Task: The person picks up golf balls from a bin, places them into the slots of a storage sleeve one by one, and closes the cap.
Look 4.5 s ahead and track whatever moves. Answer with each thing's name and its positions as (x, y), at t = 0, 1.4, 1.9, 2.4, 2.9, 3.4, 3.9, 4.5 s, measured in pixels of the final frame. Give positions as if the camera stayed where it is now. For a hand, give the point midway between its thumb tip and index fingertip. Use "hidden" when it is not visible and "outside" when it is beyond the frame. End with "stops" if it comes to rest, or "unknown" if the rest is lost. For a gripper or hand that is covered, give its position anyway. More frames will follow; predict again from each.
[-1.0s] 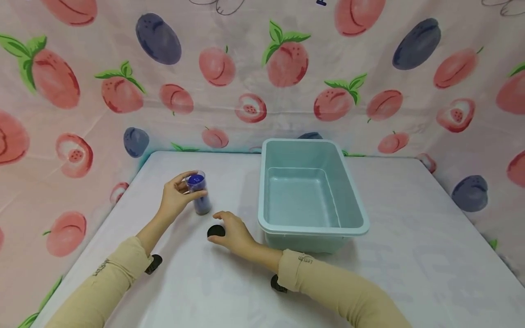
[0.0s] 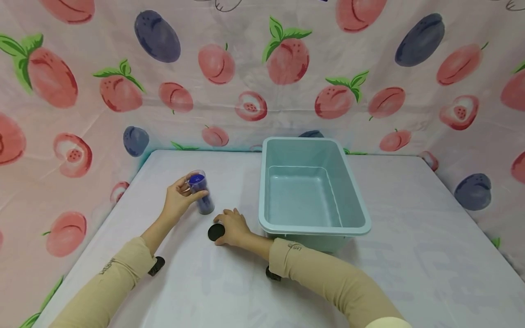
black round cap: (216, 232) (217, 226) (212, 225) (210, 223) (208, 212) (205, 194) (200, 185) (198, 164)
right hand: (216, 232) (217, 226) (211, 227) (208, 223) (203, 215) (200, 192) (196, 187) (194, 166)

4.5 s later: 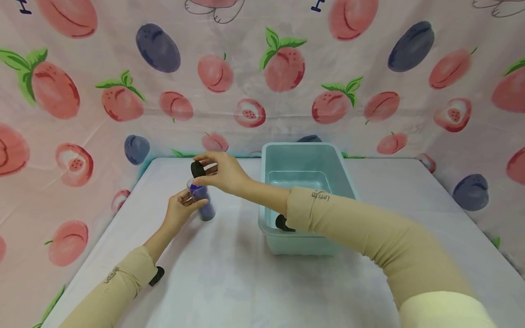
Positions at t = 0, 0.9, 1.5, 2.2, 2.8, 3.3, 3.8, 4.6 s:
black round cap: (198, 169) (190, 169) (192, 172) (192, 179) (191, 182) (191, 183) (192, 182) (196, 181)
left hand: (206, 194) (206, 194) (206, 194) (206, 194) (206, 195) (205, 195) (206, 196) (189, 189)
right hand: (195, 172) (188, 172) (191, 175) (193, 183) (195, 186) (196, 186) (196, 186) (212, 185)

